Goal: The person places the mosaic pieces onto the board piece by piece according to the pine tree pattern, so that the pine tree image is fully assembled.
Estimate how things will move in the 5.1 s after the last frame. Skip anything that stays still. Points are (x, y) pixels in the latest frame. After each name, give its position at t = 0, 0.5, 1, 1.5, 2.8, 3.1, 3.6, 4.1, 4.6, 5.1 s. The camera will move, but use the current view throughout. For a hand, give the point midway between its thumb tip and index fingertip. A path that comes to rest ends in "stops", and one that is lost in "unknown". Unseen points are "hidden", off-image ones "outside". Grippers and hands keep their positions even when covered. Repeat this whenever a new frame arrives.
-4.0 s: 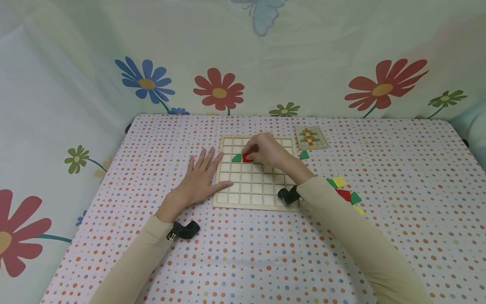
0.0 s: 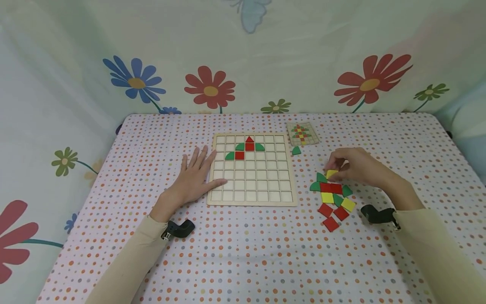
yellow square tile: (331, 174) (289, 157) (251, 154) stops
right hand: (338, 175) (299, 158) (261, 153) (259, 154) (258, 155) (263, 156) (311, 180) (328, 188) stops

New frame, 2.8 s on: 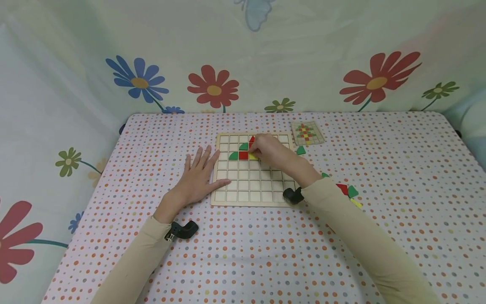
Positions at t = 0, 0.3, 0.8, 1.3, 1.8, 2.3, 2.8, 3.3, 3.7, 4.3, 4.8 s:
red square tile: (331, 188) (331, 188) (331, 188) (331, 188) (330, 186) (329, 185) (329, 183) (322, 174) (277, 157) (263, 154) (264, 155)
right hand: (262, 155) (268, 156) (316, 181) (334, 189) (336, 188) (336, 189) (336, 190) (328, 179) (285, 157) (272, 152) (272, 153)

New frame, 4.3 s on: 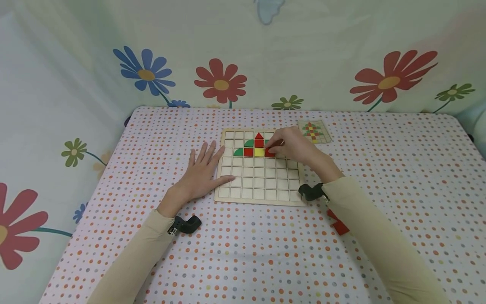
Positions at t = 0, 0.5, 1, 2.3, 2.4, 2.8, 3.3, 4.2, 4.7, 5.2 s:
green quarter-circle tile: (335, 173) (335, 173) (335, 173) (335, 173) (335, 173) (335, 172) (334, 171) (293, 154) (280, 153) (280, 154)
right hand: (278, 150) (278, 151) (278, 150) (333, 174) (336, 175) (341, 175) (342, 174) (303, 155) (288, 151) (287, 151)

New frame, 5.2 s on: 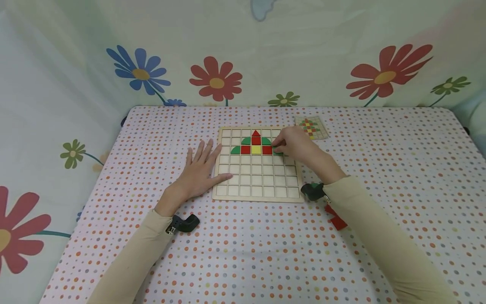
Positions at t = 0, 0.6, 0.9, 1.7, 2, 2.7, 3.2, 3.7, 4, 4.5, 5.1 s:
green quarter-circle tile: (314, 187) (314, 187) (314, 187) (313, 184) (313, 184) (312, 184) (309, 182) (262, 160) (246, 159) stops
right hand: (284, 148) (285, 148) (288, 148) (322, 188) (323, 189) (323, 188) (318, 186) (273, 160) (256, 158) stops

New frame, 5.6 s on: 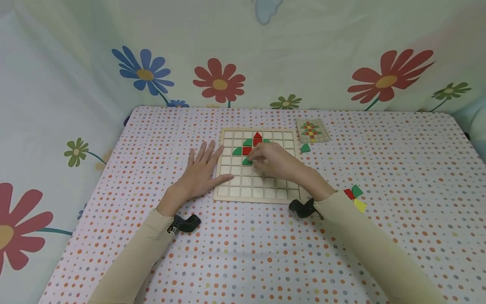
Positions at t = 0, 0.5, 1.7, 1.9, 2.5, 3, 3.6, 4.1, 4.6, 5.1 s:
red square tile: hidden hidden (346, 192) (345, 192) (339, 185) (284, 157) (258, 160) stops
right hand: (261, 165) (299, 190) (354, 194) (355, 194) (347, 188) (293, 157) (267, 158) (265, 159) stops

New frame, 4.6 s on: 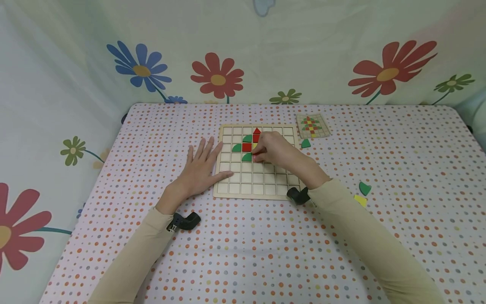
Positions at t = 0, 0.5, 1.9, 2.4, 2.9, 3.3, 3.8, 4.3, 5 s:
green quarter-circle tile: (364, 188) (364, 188) (364, 188) (367, 185) (366, 184) (360, 179) (302, 156) (279, 159) (269, 158)
right hand: (263, 157) (264, 158) (363, 182) (377, 187) (376, 188) (366, 184) (310, 159) (287, 156) (277, 156)

